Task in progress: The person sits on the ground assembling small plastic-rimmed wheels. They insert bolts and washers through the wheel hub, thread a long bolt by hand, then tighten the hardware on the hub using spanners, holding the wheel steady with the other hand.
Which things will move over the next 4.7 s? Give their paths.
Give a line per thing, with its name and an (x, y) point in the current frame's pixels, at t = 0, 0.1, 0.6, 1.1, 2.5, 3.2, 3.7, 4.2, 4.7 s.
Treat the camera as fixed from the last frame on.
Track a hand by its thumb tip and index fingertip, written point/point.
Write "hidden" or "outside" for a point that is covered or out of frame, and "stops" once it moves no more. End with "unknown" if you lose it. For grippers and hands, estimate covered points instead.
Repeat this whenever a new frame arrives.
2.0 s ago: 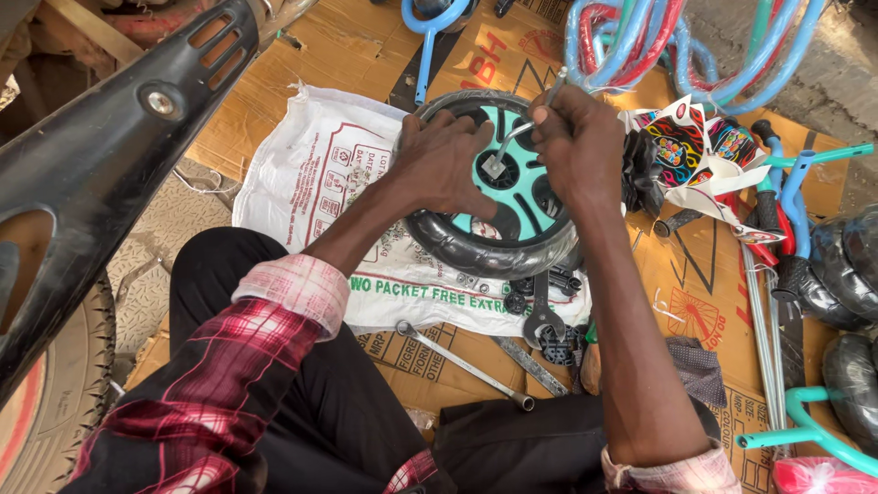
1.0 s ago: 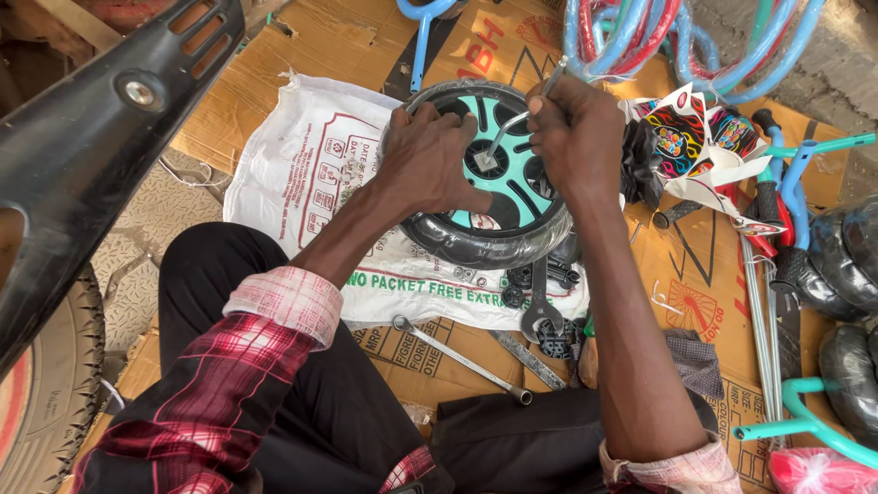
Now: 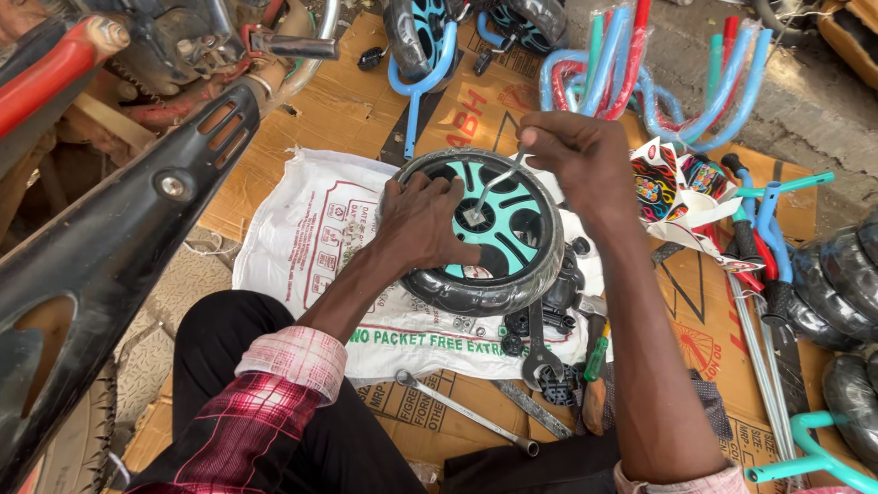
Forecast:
left hand: (472, 263)/(455, 192) (472, 265)/(456, 193) (472, 267)/(455, 187) (463, 262)/(448, 181) (460, 271)/(457, 188) (462, 268)/(452, 186) (460, 269)/(451, 187) (466, 272)/(458, 188) (455, 271)/(453, 185)
right hand: (525, 137)/(525, 124) (523, 141)/(526, 132) (515, 149)/(519, 149) (490, 202)/(498, 185) (503, 225)/(492, 209) (467, 219)/(481, 212) (466, 220)/(492, 221) (462, 222)/(489, 226) (490, 228)/(490, 213)

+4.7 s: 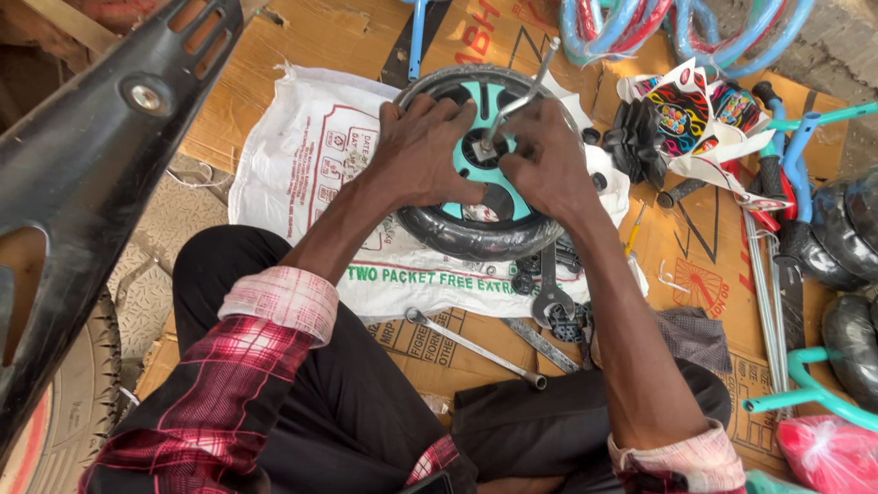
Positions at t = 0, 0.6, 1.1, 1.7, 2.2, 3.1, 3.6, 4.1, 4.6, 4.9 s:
black wheel with teal spokes: (484, 162) (486, 161) (489, 160) (489, 162) (482, 163) (459, 136) (441, 103) (448, 118) (472, 142) (465, 137)
bent metal crank axle: (527, 99) (527, 99) (527, 99) (531, 109) (528, 113) (518, 92) (513, 81) (536, 93) (554, 151) (550, 142)
silver ring spanner: (476, 349) (476, 349) (476, 349) (476, 349) (476, 349) (476, 349) (537, 282) (621, 102) (572, 174) (573, 155)
left hand: (468, 205)/(467, 109) (472, 204)/(471, 111) (474, 201)/(475, 102) (474, 200)/(475, 103) (389, 134)/(425, 143) (378, 98)/(403, 96) (368, 104)/(388, 96) (379, 115)/(397, 110) (389, 129)/(420, 126) (387, 127)/(421, 128)
right hand: (508, 158)/(508, 142) (515, 157)/(508, 146) (507, 151)/(513, 138) (490, 150)/(500, 148) (488, 154)/(502, 151) (527, 195)/(538, 197) (534, 251)/(532, 238) (625, 115)/(601, 116) (526, 166)/(521, 155) (518, 158)/(512, 148)

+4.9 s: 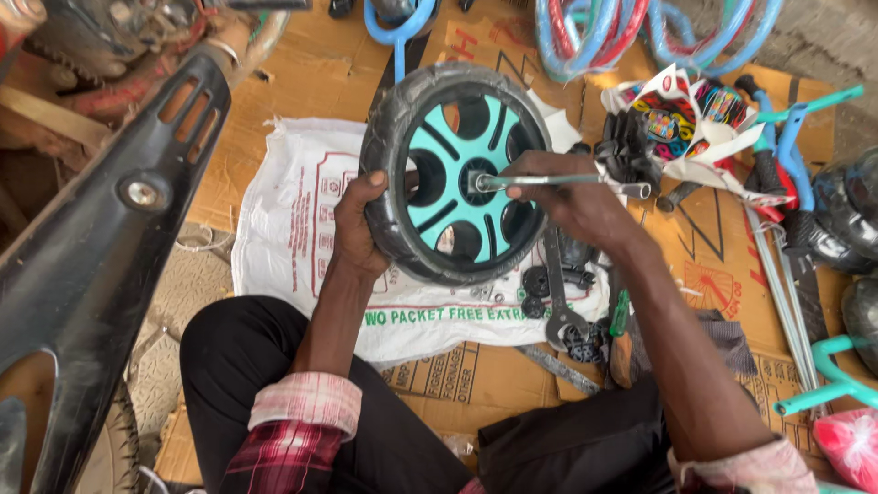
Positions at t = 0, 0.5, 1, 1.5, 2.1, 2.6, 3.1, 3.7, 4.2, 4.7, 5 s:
black wheel with teal spokes: (457, 174) (457, 184) (449, 169) (460, 173) (457, 159) (460, 166) (457, 158) (465, 190) (467, 185) (454, 172) (432, 165)
bent metal crank axle: (540, 180) (546, 204) (543, 200) (547, 182) (537, 196) (553, 174) (536, 192) (554, 210) (555, 202) (542, 164) (530, 167)
silver ring spanner: (565, 185) (548, 204) (467, 283) (558, 179) (471, 273) (553, 211) (487, 283) (565, 187) (571, 184) (537, 193) (491, 218)
left hand: (379, 175)/(413, 170) (382, 185)/(409, 173) (421, 209)/(420, 167) (381, 180)/(410, 170) (437, 220)/(434, 161) (399, 189)/(412, 163) (441, 210)/(433, 165) (384, 180)/(414, 172) (378, 183)/(410, 170) (373, 173)/(397, 165) (395, 181)/(401, 159)
right hand: (511, 190)/(504, 180) (512, 203)/(498, 189) (484, 200)/(476, 207) (505, 199)/(501, 174) (495, 190)/(484, 195) (502, 196)/(502, 178) (499, 190)/(493, 195) (510, 208)/(487, 189) (547, 203)/(547, 181) (534, 198)/(539, 193) (490, 213)/(491, 231)

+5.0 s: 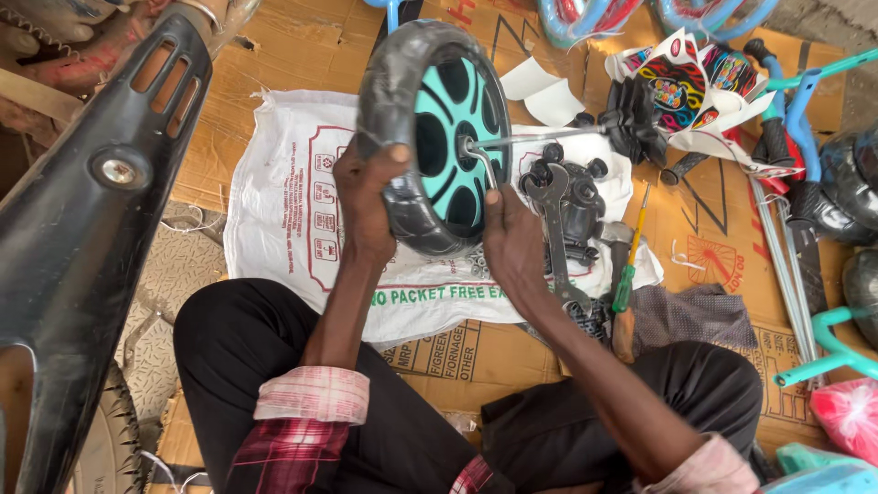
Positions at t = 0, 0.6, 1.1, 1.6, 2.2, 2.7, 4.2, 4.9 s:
black wheel with teal spokes: (432, 137) (459, 116) (443, 139) (473, 130) (449, 129) (489, 126) (441, 144) (456, 139)
bent metal crank axle: (535, 137) (554, 134) (525, 129) (426, 137) (541, 138) (563, 157) (531, 138) (501, 124)
silver ring spanner: (494, 192) (500, 191) (506, 190) (470, 279) (517, 189) hidden (519, 175) (556, 216)
left hand: (393, 155)/(398, 131) (427, 164)/(401, 91) (399, 154)/(402, 128) (484, 211)/(451, 113) (428, 169)/(422, 140) (473, 194)/(449, 102) (375, 151)/(394, 144) (448, 190)/(439, 135)
right hand: (493, 188)/(493, 207) (497, 189)/(483, 219) (500, 185)/(498, 199) (479, 216)/(473, 231) (511, 189)/(506, 210) (509, 208)/(495, 232) (510, 171)/(515, 186) (494, 195)/(477, 239)

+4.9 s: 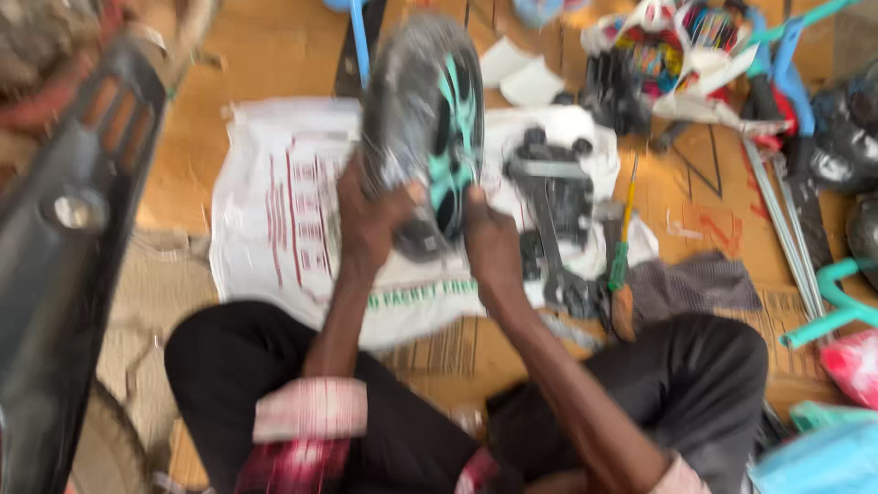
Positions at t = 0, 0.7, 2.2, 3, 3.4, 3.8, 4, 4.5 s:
black wheel with teal spokes: (423, 134) (370, 142) (405, 162) stops
bent metal crank axle: (470, 114) (441, 104) (479, 152) (488, 148) (489, 144) (498, 142) (489, 144) (492, 139)
silver ring spanner: (541, 200) (574, 227) (578, 285) stops
left hand: (420, 188)/(406, 132) (310, 133)/(329, 126) (363, 142)/(379, 144) (370, 143)/(388, 138) (370, 145)/(389, 142) (370, 143)/(385, 147) (371, 142)/(388, 138) (373, 140)/(392, 128)
right hand: (474, 186)/(464, 231) (566, 225)/(571, 209) (516, 133)/(526, 139) (489, 162)/(499, 143) (479, 151)/(485, 141) (456, 158)/(480, 159) (456, 182)/(463, 177) (463, 188)/(461, 168)

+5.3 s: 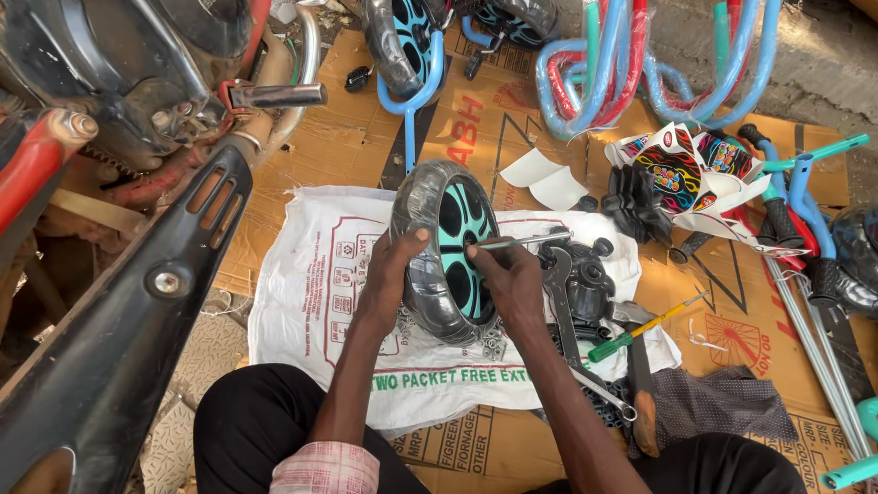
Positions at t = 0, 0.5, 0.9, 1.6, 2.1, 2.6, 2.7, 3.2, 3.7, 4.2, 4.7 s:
right hand: (471, 252)/(477, 248) (470, 252)/(475, 250) (473, 259)/(475, 243) (474, 256)/(474, 244) (499, 233)/(481, 253) (477, 252)/(481, 250) (478, 252)/(481, 250) (480, 264)/(481, 245) (477, 256)/(482, 252) (478, 255)/(486, 269) (498, 282)/(495, 263)

